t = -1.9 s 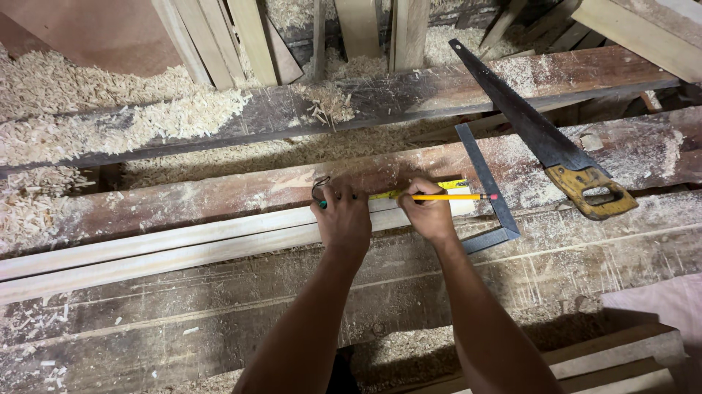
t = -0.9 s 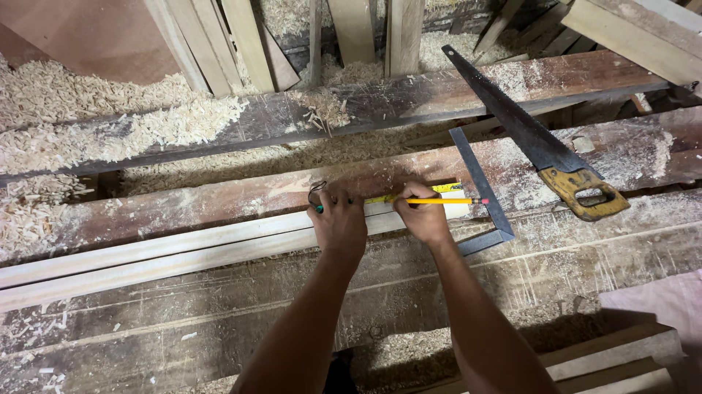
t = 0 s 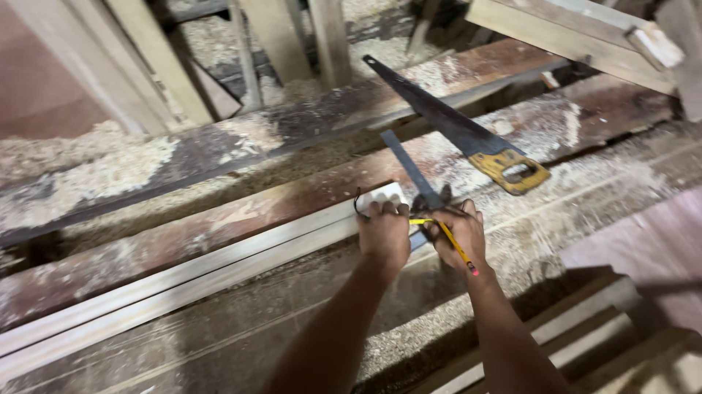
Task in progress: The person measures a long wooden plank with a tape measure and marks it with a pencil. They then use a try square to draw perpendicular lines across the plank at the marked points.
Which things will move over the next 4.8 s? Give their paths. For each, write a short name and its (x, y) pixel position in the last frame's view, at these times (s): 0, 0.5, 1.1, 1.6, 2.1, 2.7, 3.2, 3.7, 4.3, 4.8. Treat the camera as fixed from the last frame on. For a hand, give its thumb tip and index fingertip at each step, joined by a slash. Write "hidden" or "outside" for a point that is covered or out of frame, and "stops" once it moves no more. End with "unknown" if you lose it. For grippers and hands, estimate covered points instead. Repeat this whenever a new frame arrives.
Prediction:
black and green tape measure: (382, 222) hidden hidden hidden (444, 249) stops
yellow pencil: (457, 247) (491, 274) (455, 264) (458, 234) (399, 213) (356, 229) (335, 243) (329, 256) (372, 239) (379, 227)
metal try square: (415, 177) (415, 177) (419, 184) (422, 152) (366, 144) (345, 184) (332, 225) (329, 239) (339, 256) (338, 257)
left hand: (399, 229)/(398, 214) (454, 258)/(457, 230) (425, 243)/(420, 222) (431, 210)/(424, 175) (361, 159)/(354, 146) (288, 167)/(290, 168) (318, 210)/(303, 187) (324, 222)/(301, 201) (322, 223)/(293, 200) (322, 221)/(293, 200)
right hand: (432, 224)/(423, 216) (478, 249)/(468, 231) (443, 237)/(441, 224) (446, 201)/(445, 188) (384, 188)/(406, 164) (358, 202)/(359, 176) (334, 240)/(341, 218) (327, 253)/(336, 231) (351, 215)/(348, 204) (347, 216)/(345, 214)

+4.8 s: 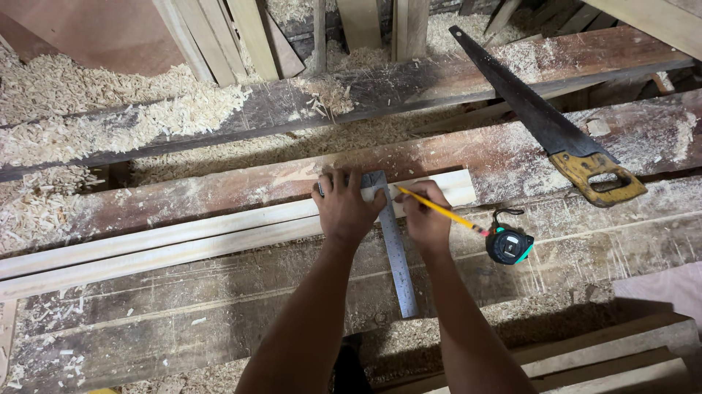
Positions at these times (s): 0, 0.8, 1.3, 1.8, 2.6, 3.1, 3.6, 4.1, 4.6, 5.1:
yellow pencil: (441, 210) (425, 219) (440, 247) (425, 220) (433, 175) (433, 244) (402, 243) (368, 245) (276, 262) (260, 269)
metal try square: (392, 233) (392, 233) (392, 234) (392, 234) (392, 234) (393, 235) (389, 222) (367, 212) (278, 227) (264, 233)
left hand: (382, 194)/(355, 168) (382, 194)/(357, 171) (384, 194)/(356, 169) (385, 193)/(358, 169) (385, 193)/(358, 171) (383, 193)/(357, 168) (383, 193)/(357, 169) (365, 194)/(342, 170) (275, 209)/(256, 187) (264, 216)/(248, 193)
right hand: (409, 193)/(407, 191) (398, 199)/(396, 197) (405, 227)/(408, 235) (401, 201)/(401, 196) (392, 171)/(394, 173) (403, 223)/(402, 224) (389, 231)/(404, 211) (367, 236)/(377, 211) (273, 254)/(283, 229) (258, 258)/(267, 234)

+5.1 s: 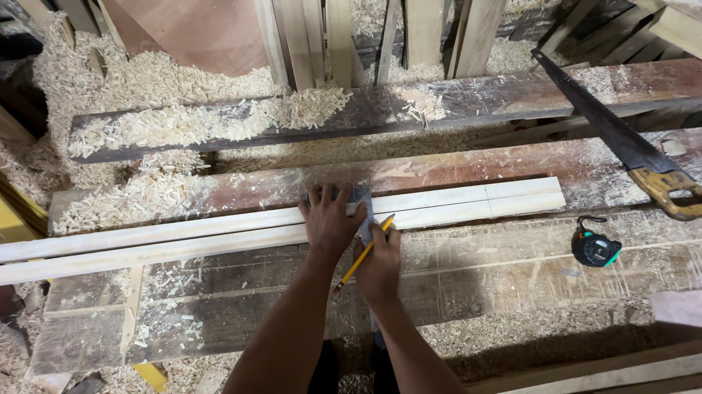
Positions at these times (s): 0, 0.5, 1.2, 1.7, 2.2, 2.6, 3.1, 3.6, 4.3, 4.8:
yellow pencil: (364, 254) (363, 253) (365, 253) (389, 249) (399, 245) (420, 247) (505, 236) (558, 228) (553, 225) (547, 220)
metal try square: (365, 222) (365, 222) (367, 223) (371, 247) (370, 247) (406, 220) (499, 205) (559, 196) stops
left hand: (363, 208)/(349, 185) (363, 207)/(347, 186) (360, 203)/(347, 188) (362, 202)/(348, 188) (360, 201)/(346, 188) (391, 194)/(378, 182) (486, 183)/(475, 169) (543, 180)/(539, 160) (540, 186)/(530, 167) (547, 207)/(535, 170)
right hand: (362, 244)/(372, 222) (360, 242)/(370, 222) (363, 242)/(371, 224) (383, 231)/(391, 219) (395, 227)/(399, 211) (409, 230)/(421, 216) (504, 225)/(515, 205) (560, 217)/(575, 202) (552, 218)/(565, 203) (552, 211)/(569, 197)

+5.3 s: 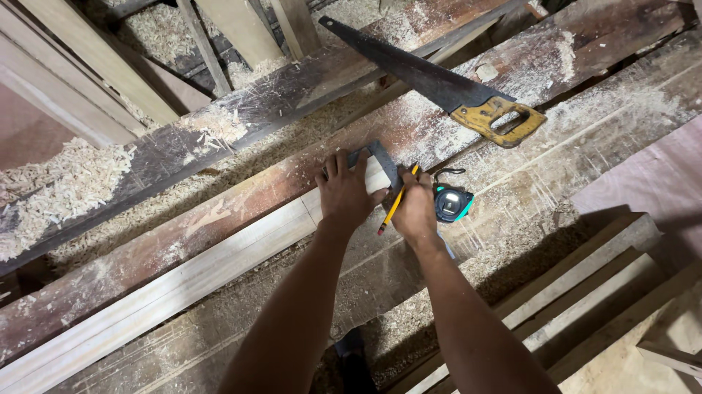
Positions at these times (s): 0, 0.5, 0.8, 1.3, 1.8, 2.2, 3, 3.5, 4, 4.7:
yellow pencil: (398, 200) (398, 199) (398, 200) (399, 200) (404, 196) (366, 201) (219, 286) (207, 311) (201, 323) (199, 326)
metal try square: (389, 169) (389, 169) (388, 168) (388, 168) (390, 167) (354, 173) (209, 255) (198, 278) (194, 285) (194, 288)
left hand: (385, 194)/(362, 152) (383, 193)/(357, 154) (382, 195)/(357, 153) (379, 200)/(356, 155) (384, 195)/(360, 149) (349, 196)/(325, 149) (216, 284)/(179, 234) (200, 308)/(172, 258) (193, 311)/(178, 269) (193, 312)/(184, 270)
right hand: (389, 195)/(402, 168) (386, 194)/(401, 169) (382, 194)/(402, 169) (381, 195)/(404, 171) (391, 189)/(403, 165) (358, 190)/(364, 169) (214, 277)/(217, 256) (203, 299)/(206, 276) (195, 310)/(202, 283) (192, 313)/(199, 285)

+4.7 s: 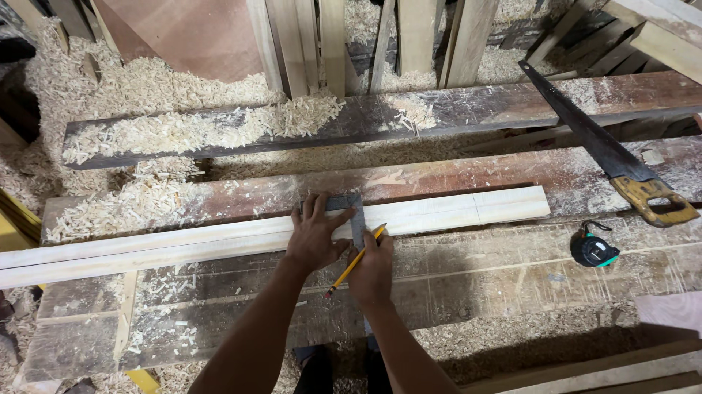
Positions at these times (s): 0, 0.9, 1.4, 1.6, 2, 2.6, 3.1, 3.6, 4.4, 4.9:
yellow pencil: (356, 259) (387, 244) (399, 246) (393, 239) (407, 267) (346, 271) (348, 272) (380, 250) (380, 248) (389, 268)
metal try square: (359, 229) (364, 254) (364, 255) (363, 254) (363, 254) (348, 233) (349, 235) (354, 258) stops
right hand: (356, 247)/(366, 228) (373, 226)/(368, 225) (381, 230)/(377, 229) (374, 224)/(370, 224) (382, 256)/(382, 263) (342, 266)/(349, 240) (344, 265)/(353, 242) (370, 235)/(367, 221) (367, 231)/(364, 216) (374, 247)/(366, 240)

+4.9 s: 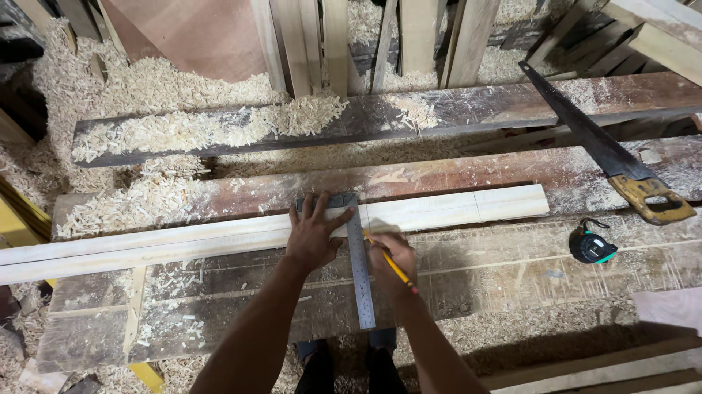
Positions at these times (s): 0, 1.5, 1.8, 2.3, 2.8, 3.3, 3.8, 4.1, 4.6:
yellow pencil: (392, 264) (382, 250) (399, 242) (358, 219) (408, 207) (499, 212) (527, 212) stops
metal try square: (359, 253) (358, 251) (357, 251) (353, 234) (400, 212) (490, 217) (520, 218) stops
left hand: (342, 242)/(353, 213) (342, 242)/(353, 212) (341, 242)/(351, 212) (342, 244)/(350, 208) (388, 226)/(394, 193) (469, 230)/(483, 199) (500, 228)/(515, 199) (505, 227)/(519, 198) (504, 218)/(519, 192)
right hand: (377, 243)/(369, 237) (370, 236)/(361, 227) (375, 249)/(375, 252) (361, 240)/(369, 232) (409, 232)/(415, 220) (501, 236)/(500, 235) (527, 238)/(526, 237) stops

